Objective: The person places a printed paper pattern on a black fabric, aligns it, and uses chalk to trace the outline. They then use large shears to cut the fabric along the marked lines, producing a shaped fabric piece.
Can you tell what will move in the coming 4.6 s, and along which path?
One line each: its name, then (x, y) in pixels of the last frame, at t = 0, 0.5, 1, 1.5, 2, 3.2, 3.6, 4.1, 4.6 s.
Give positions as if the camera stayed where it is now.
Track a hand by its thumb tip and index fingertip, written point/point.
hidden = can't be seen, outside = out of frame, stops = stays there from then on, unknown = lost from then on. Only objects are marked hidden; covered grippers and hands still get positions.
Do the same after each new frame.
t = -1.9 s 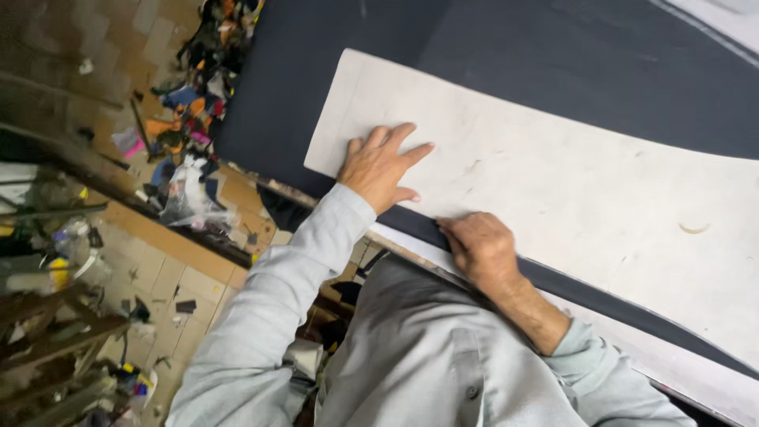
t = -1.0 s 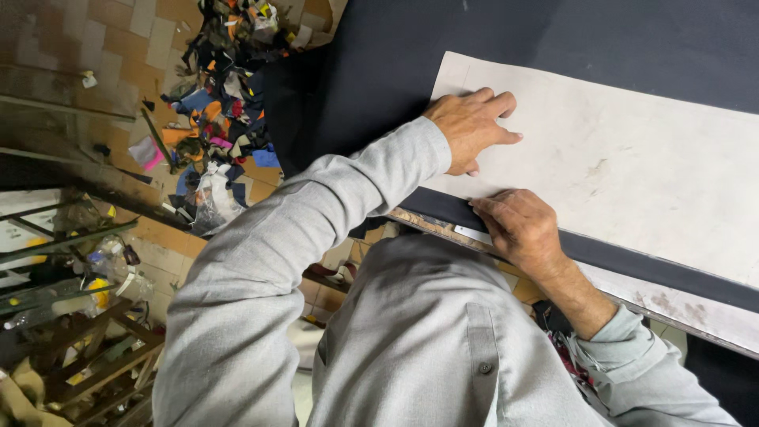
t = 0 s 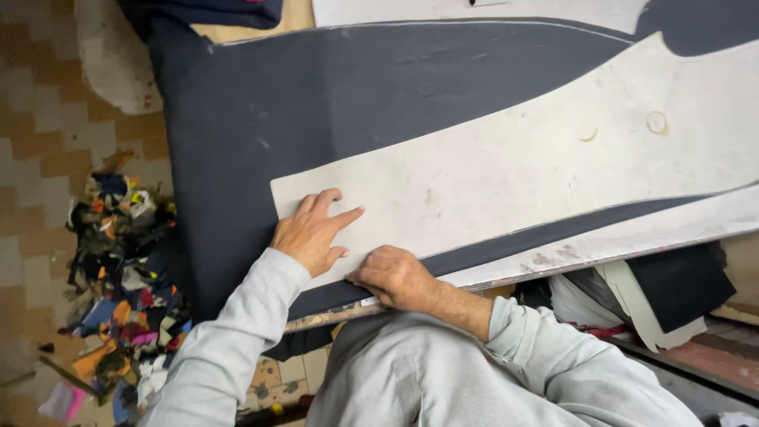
paper trouser pattern, plain on one side and printed on the other: (569, 154) (569, 154) (569, 154) (569, 154) (569, 154) (578, 157) (468, 183) (345, 43) (651, 121)
small white tailor's chalk: (351, 279) (358, 276) (342, 273) (412, 235) (662, 159) outside outside hidden hidden
left hand: (345, 256)/(362, 210) (340, 255)/(357, 211) (339, 251)/(356, 206) (345, 274)/(357, 210) (334, 286)/(346, 228) (317, 241)/(238, 211) (163, 261)/(150, 238) (285, 290)/(214, 295) (315, 241)/(319, 223)
right hand: (360, 284)/(354, 278) (353, 285)/(348, 280) (351, 280)/(345, 275) (402, 241)/(400, 233) (657, 160)/(654, 151) (471, 254)/(490, 193) (442, 236)/(427, 211) (407, 137)/(353, 117) outside

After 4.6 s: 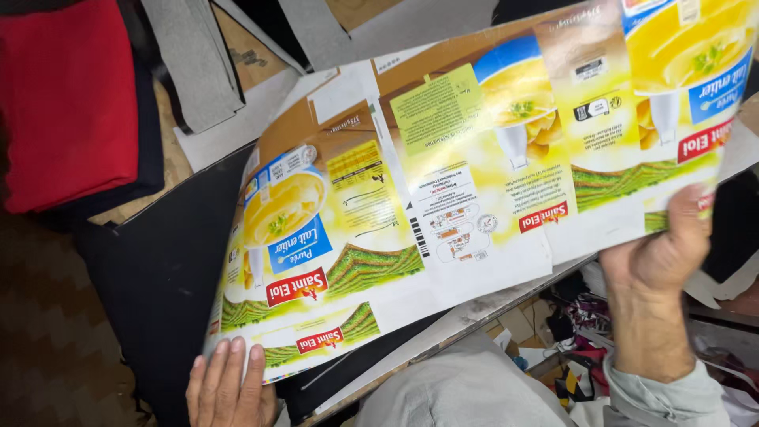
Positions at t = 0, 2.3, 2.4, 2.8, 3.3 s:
paper trouser pattern, plain on one side and printed on the other: (457, 196) (429, 154) (439, 152) (433, 154) (441, 153)
left hand: (257, 364)/(250, 350) (344, 166)/(295, 129) (344, 171)/(296, 133) (342, 173)/(295, 134) (339, 170)/(295, 140)

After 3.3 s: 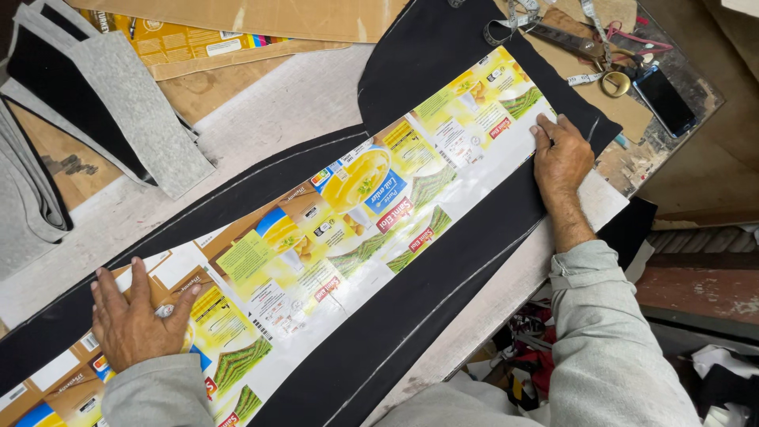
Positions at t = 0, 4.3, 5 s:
paper trouser pattern, plain on one side and printed on the other: (314, 255) (262, 282) (269, 277)
left hand: (200, 289)/(138, 262) (152, 367)/(66, 360) (155, 367)/(72, 361)

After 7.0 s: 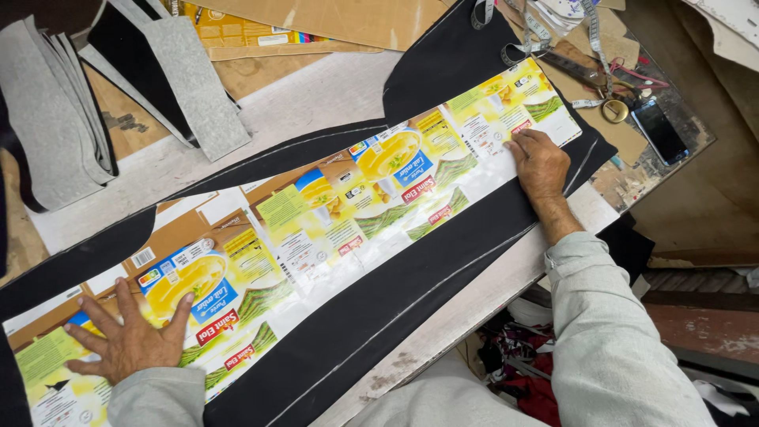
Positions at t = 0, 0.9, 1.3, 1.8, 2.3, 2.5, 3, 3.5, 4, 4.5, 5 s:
paper trouser pattern, plain on one side and printed on the other: (320, 231) (97, 364) stops
grey measuring tape: (534, 42) (555, 7) outside (360, 155) (328, 260) (241, 278) (70, 315) (68, 280) (80, 284) (138, 207) (132, 207)
left hand: (193, 294)/(118, 275) (204, 258)/(133, 229) (213, 270)/(124, 243) (200, 284)/(121, 261) (168, 313)/(139, 295) (172, 349)/(151, 320) outside outside outside (129, 416)/outside (154, 410)/outside
right hand: (505, 136)/(516, 127) (606, 35)/(613, 18) outside (298, 305)/(277, 303) (258, 286)/(251, 293) (162, 333)/(151, 346) (13, 343)/(9, 343) outside (6, 306)/outside (7, 298)/outside (24, 322)/(4, 303)

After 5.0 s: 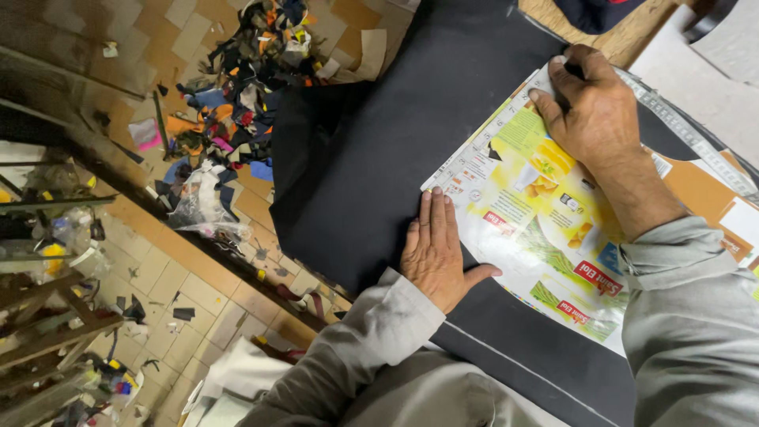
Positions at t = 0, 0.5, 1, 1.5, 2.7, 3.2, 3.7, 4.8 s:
small white tailor's chalk: outside outside outside outside outside hidden hidden (436, 180)
grey measuring tape: (640, 93) (650, 98) (646, 111) (644, 109) (660, 161) stops
left hand: (501, 272)/(443, 199) (499, 268)/(440, 199) (499, 268)/(457, 188) (505, 254)/(457, 200) unknown
right hand: (538, 96)/(557, 67) (533, 97)/(553, 68) (547, 82)/(552, 65) (548, 86)/(555, 66) outside unknown

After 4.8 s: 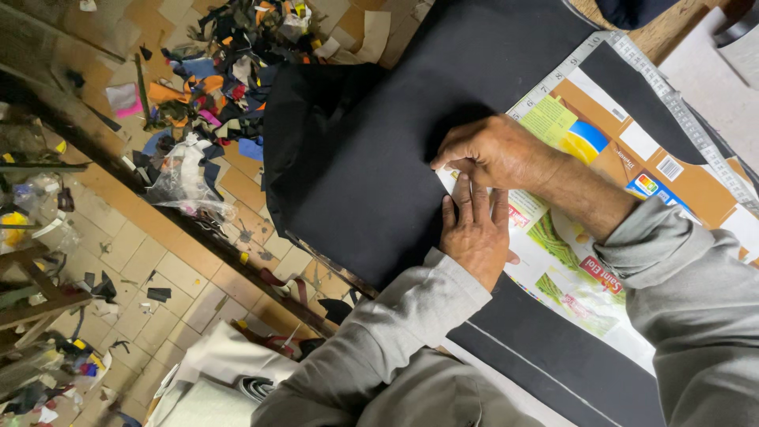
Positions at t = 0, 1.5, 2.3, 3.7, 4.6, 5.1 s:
small white tailor's chalk: (441, 167) (556, 66) (615, 173) (452, 212) (489, 255) (490, 260)
left hand: (518, 261)/(496, 179) (513, 265)/(501, 184) (509, 262)/(500, 180) (480, 136)/(489, 130) (474, 144)/(491, 134) (462, 144)/(484, 135)
right hand: (455, 168)/(434, 163) (570, 75)/(553, 62) (613, 174)/(617, 161) (454, 216)/(460, 213) (486, 267)/(494, 271) (487, 273)/(493, 273)

